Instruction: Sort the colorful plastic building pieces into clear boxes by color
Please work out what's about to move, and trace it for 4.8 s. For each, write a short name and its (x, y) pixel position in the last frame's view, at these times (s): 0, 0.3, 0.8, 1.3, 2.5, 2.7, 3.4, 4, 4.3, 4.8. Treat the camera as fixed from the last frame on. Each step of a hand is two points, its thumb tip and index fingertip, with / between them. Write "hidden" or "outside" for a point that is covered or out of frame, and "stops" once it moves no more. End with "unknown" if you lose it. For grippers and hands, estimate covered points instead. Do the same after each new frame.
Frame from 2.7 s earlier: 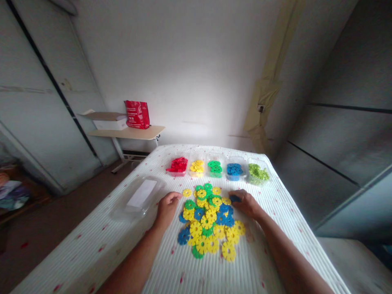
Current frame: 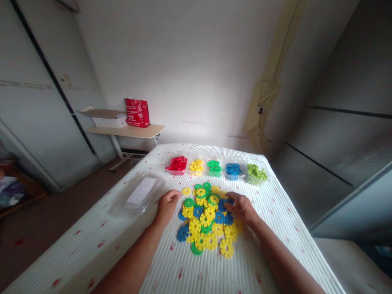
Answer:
blue flower-shaped piece: (230, 201) (224, 202) (236, 178) hidden hidden hidden hidden hidden hidden hidden
yellow flower-shaped piece: (186, 192) (186, 192) (186, 192) (186, 192) (188, 192) (183, 190) (187, 190) (192, 190) (202, 189) (198, 187)
left hand: (179, 196)/(181, 196) (179, 196)/(182, 196) (179, 196)/(182, 196) (179, 196)/(182, 197) (187, 196)/(187, 192) (185, 194)/(183, 191) (186, 217)/(190, 206) (191, 196)/(193, 187) (201, 194)/(204, 186) (200, 192)/(200, 185)
right hand: (227, 204)/(224, 196) (223, 206)/(220, 199) (235, 180)/(233, 173) (246, 188)/(243, 187) (247, 197)/(245, 198) stops

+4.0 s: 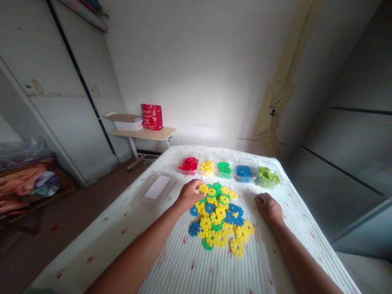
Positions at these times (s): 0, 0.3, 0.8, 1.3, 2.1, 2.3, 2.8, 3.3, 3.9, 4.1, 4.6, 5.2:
yellow flower-shaped piece: (203, 189) (213, 189) (208, 186) (206, 184) hidden hidden hidden hidden hidden hidden hidden hidden
yellow flower-shaped piece: (211, 192) (213, 190) (211, 188) (208, 185) hidden hidden hidden hidden hidden hidden hidden hidden
green flower-shaped piece: hidden hidden hidden hidden hidden hidden hidden hidden (226, 198) (226, 199) (237, 203) (222, 197)
left hand: (202, 194)/(204, 186) (211, 193)/(214, 186) (210, 191)/(210, 185) (208, 189)/(207, 182) (199, 183)/(204, 180) (188, 198)/(195, 195) stops
right hand: (258, 199)/(256, 201) (258, 199)/(256, 200) (258, 199)/(256, 200) (259, 199)/(256, 201) (258, 199)/(255, 200) (256, 199)/(252, 198) (225, 201)/(221, 202) (244, 201)/(242, 205) (240, 199)/(235, 198) (228, 197)/(229, 193) (237, 205)/(239, 204) (223, 202)/(220, 197)

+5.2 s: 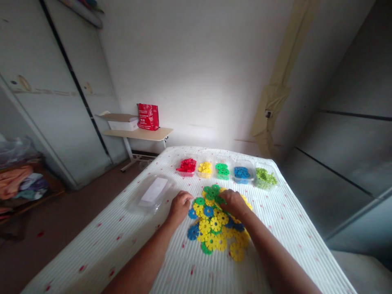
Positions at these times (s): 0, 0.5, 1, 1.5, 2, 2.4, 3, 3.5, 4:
green flower-shaped piece: (221, 199) (227, 197) (224, 199) (222, 169) hidden hidden hidden hidden hidden
blue flower-shaped piece: (192, 213) (192, 213) (192, 213) (192, 213) (192, 213) (193, 214) (194, 203) (207, 209) (208, 210)
left hand: (187, 202)/(193, 201) (186, 202)/(193, 200) (187, 202)/(193, 200) (187, 201)/(193, 200) (189, 205)/(193, 206) (191, 222)/(193, 211) (193, 210)/(194, 202) (207, 216)/(209, 207) (206, 217)/(208, 206)
right hand: (222, 205)/(219, 199) (226, 201)/(225, 194) (226, 203)/(226, 198) (225, 168)/(227, 161) (266, 203)/(264, 205) stops

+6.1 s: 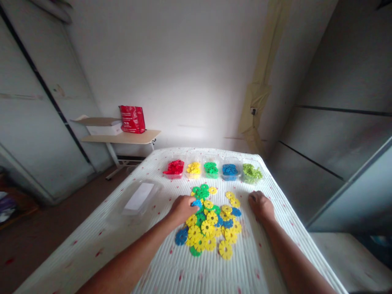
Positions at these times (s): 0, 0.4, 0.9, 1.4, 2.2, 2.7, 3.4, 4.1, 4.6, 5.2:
blue flower-shaped piece: (196, 203) (227, 170) hidden hidden hidden hidden hidden hidden hidden hidden
blue flower-shaped piece: (197, 204) (229, 174) (231, 193) (233, 191) hidden hidden hidden hidden hidden hidden
yellow flower-shaped piece: hidden hidden hidden hidden (230, 196) (230, 196) (232, 198) (228, 193) (215, 187) (197, 163)
left hand: (196, 207)/(192, 211) (225, 171)/(224, 164) (203, 189)/(206, 189) (177, 210)/(182, 209) (190, 261)/(195, 219) (214, 254)/(213, 213) (204, 221)/(206, 210) (180, 202)/(182, 200) stops
right hand: (251, 197)/(250, 200) (252, 197)/(250, 200) (245, 195)/(243, 194) (233, 194)/(232, 190) (241, 208)/(239, 206) (238, 217)/(234, 210) (238, 203)/(239, 202) (231, 196)/(230, 194) (215, 190)/(214, 186) (201, 164)/(203, 160)

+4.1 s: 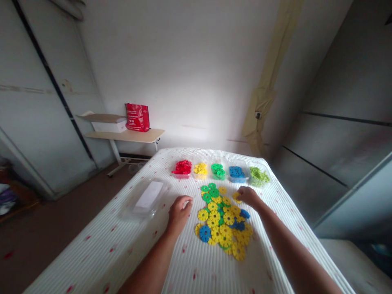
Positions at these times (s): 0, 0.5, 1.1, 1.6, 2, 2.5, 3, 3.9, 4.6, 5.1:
yellow flower-shaped piece: (236, 195) (223, 188) (206, 164) hidden hidden hidden hidden hidden hidden hidden
green flower-shaped piece: (205, 189) (205, 189) (205, 189) (205, 189) (205, 188) (206, 189) (205, 192) (202, 200) (208, 198) (207, 196)
left hand: (190, 201)/(192, 200) (190, 202)/(193, 201) (190, 203)/(192, 201) (191, 202)/(195, 198) (204, 187)/(202, 186) (206, 192)/(204, 187) (202, 194)/(201, 192) (202, 207)/(207, 200) (207, 205)/(211, 201) (210, 204)/(208, 201)
right hand: (239, 198)/(238, 196) (223, 192)/(222, 188) (210, 165)/(211, 161) (245, 193)/(243, 195) (249, 198)/(246, 199) stops

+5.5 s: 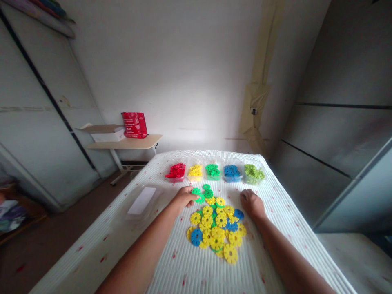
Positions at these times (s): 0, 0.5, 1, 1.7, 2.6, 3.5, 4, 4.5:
green flower-shaped piece: (196, 192) (210, 167) hidden hidden hidden hidden hidden hidden
blue flower-shaped piece: (239, 214) (239, 214) (239, 214) (241, 208) (239, 204) (232, 204) stops
left hand: (200, 197)/(197, 196) (208, 167)/(206, 162) (185, 208)/(188, 204) stops
right hand: (243, 196)/(241, 198) (244, 197)/(241, 199) (242, 206)/(239, 203) (238, 215)/(236, 212) (240, 209)/(237, 210) (232, 208)/(231, 205) (231, 211)/(226, 201) (230, 211)/(228, 207)

